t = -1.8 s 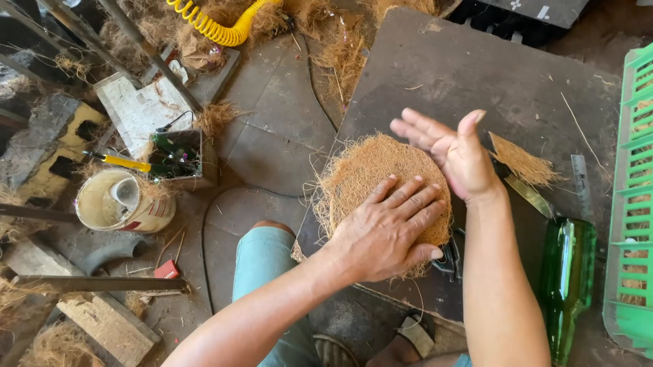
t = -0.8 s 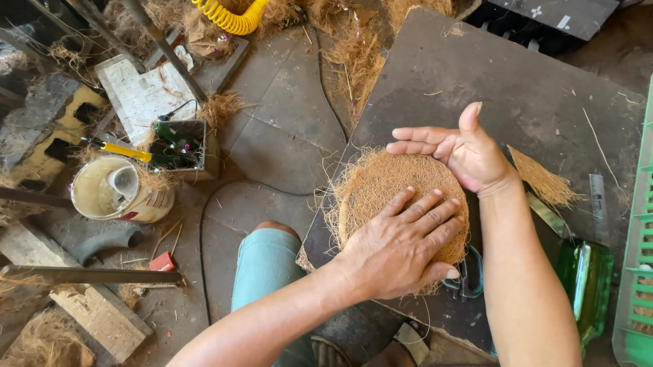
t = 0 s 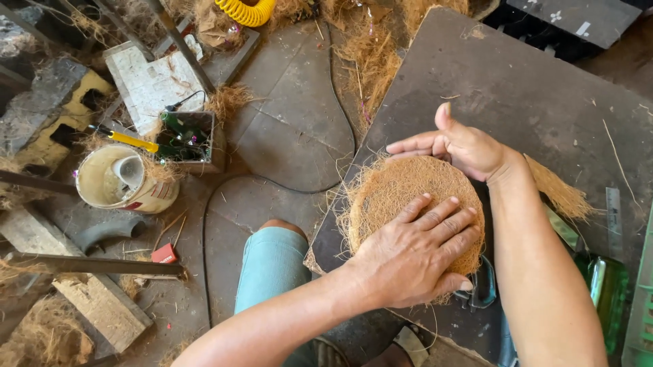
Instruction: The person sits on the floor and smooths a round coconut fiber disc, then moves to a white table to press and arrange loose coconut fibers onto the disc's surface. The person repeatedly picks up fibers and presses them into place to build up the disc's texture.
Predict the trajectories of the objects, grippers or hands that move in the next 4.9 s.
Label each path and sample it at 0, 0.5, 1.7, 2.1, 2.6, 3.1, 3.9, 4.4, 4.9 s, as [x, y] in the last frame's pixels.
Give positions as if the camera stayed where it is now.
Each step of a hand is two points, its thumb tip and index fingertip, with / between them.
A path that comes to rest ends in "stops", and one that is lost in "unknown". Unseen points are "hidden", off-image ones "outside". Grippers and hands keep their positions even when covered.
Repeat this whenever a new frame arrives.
round coconut fiber disc: [415, 223] [413, 221] [409, 231] [424, 246] [406, 220] [407, 221] [408, 223] [405, 224] [407, 229]
left hand: [469, 282]/[480, 226] [467, 282]/[478, 225] [352, 191]/[366, 176] [435, 250]/[417, 190] [476, 277]/[452, 209] [477, 277]/[454, 206] [477, 279]/[454, 206] [473, 282]/[453, 210] [439, 260]/[452, 219]
right hand: [441, 105]/[390, 155] [444, 101]/[380, 147] [539, 314]/[479, 243] [602, 308]/[529, 223] [544, 215]/[467, 174] [543, 194]/[452, 164] [558, 179]/[473, 146] [532, 222]/[458, 180] [558, 283]/[520, 208]

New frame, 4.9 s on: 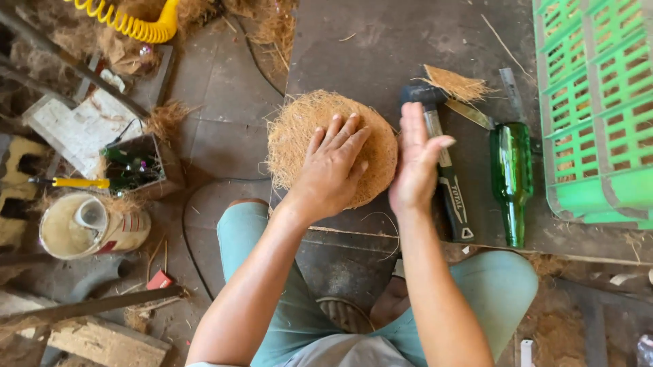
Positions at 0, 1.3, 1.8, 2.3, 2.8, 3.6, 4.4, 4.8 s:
round coconut fiber disc: [334, 150] [327, 152] [330, 156] [322, 167] [321, 170] [321, 160] stops
left hand: [366, 164]/[366, 128] [362, 159]/[362, 125] [365, 165]/[360, 125] [301, 193]/[267, 176] [327, 160]/[307, 135] [374, 179]/[350, 137] stops
right hand: [454, 142]/[417, 100] [412, 151]/[392, 128] [434, 142]/[392, 114] [422, 162]/[382, 138] [436, 161]/[404, 117] [396, 137]/[371, 120] [420, 175]/[400, 136] [409, 179]/[386, 147]

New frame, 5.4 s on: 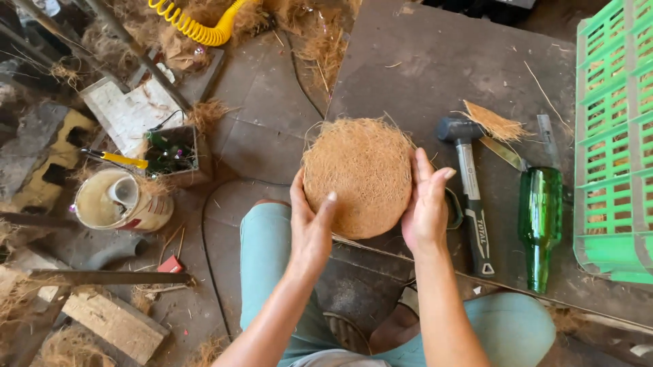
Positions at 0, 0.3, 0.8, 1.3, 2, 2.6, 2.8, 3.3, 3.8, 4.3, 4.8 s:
left hand: [340, 195]/[304, 166] [339, 160]/[307, 112] [401, 193]/[381, 150] [403, 192]/[384, 149] [402, 194]/[383, 149] [357, 191]/[312, 147] [343, 184]/[303, 141] [388, 190]/[370, 146] stops
right hand: [455, 174]/[420, 146] [473, 213]/[452, 178] [440, 180]/[423, 143] [452, 182]/[417, 142] [468, 150]/[424, 119] [452, 141]/[406, 122] [454, 164]/[422, 139] [464, 180]/[430, 136] [448, 176]/[420, 139] [436, 191]/[424, 151] [452, 127]/[380, 120]

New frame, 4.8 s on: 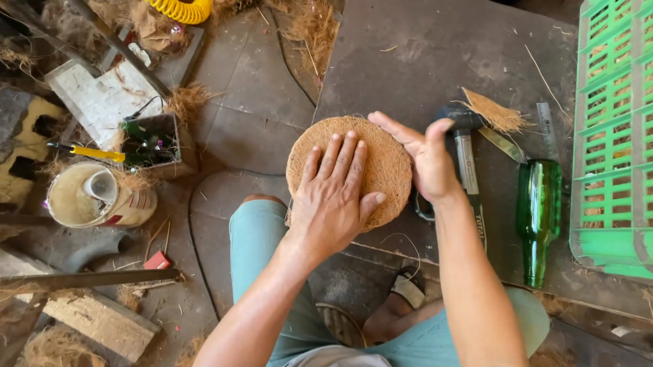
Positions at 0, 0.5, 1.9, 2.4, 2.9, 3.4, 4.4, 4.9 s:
round coconut fiber disc: [349, 173] [348, 174] [360, 167] [363, 164] [359, 163] [363, 160] [360, 164] [357, 165]
left hand: [387, 192]/[361, 142] [386, 193]/[361, 143] [278, 114]/[307, 86] [304, 174]/[289, 131] [271, 144]/[287, 101] [291, 157]/[310, 118] [339, 219]/[305, 135] [339, 227]/[304, 130]
right hand: [453, 123]/[375, 112] [431, 96]/[355, 111] [479, 181]/[437, 142] [470, 152]/[434, 111] [495, 175]/[471, 122] [455, 169]/[431, 120] [438, 192]/[424, 152] [347, 236]/[415, 160]

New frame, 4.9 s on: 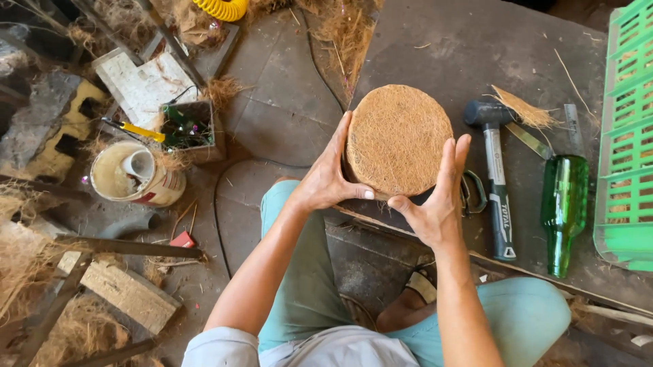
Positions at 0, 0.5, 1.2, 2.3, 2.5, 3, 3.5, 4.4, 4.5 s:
round coconut fiber disc: [399, 141] [397, 141] [400, 144] [395, 152] [384, 156] [360, 156] [341, 159] [392, 106] [396, 100]
left hand: [378, 199]/[348, 109] [376, 196]/[346, 113] [351, 129]/[345, 95] [341, 133]/[350, 131] [332, 127]/[340, 124] [299, 132]/[325, 136] [267, 162]/[298, 149] [325, 115]/[342, 103] [329, 116]/[349, 108]
right hand: [388, 204]/[455, 138] [388, 206]/[457, 145] [487, 143]/[466, 105] [484, 166]/[449, 129] [481, 183]/[443, 143] [439, 181]/[416, 144] [440, 149]/[383, 124] [481, 72]/[421, 68] [494, 76]/[431, 60]

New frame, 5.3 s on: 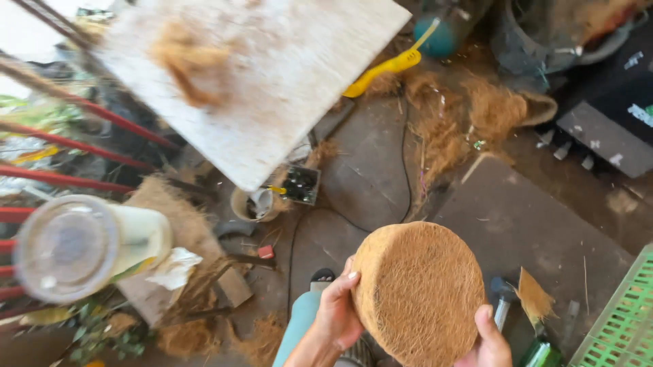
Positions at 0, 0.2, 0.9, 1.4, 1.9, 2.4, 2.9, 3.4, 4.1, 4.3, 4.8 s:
round coconut fiber disc: [420, 293] [415, 266] [336, 166] [334, 75] [326, 44] [324, 36] [324, 35] [322, 37] [322, 35] [321, 33] [301, 14]
left hand: [357, 278]/[368, 261] [334, 264]/[344, 248] [261, 150]/[290, 161] [288, 108]/[299, 118] [285, 75]/[297, 86] [280, 57]/[279, 68] [291, 20]/[271, 27] [282, 72]/[280, 77] [309, 79]/[299, 78] [310, 80]/[300, 79] [233, 72]/[207, 65]
right hand: [489, 303]/[441, 289] [495, 276]/[457, 245] [370, 133]/[364, 112] outside/[324, 15] outside outside/[325, 0] [353, 11]/[350, 18] outside [354, 10]/[348, 16] [354, 9]/[348, 16] outside

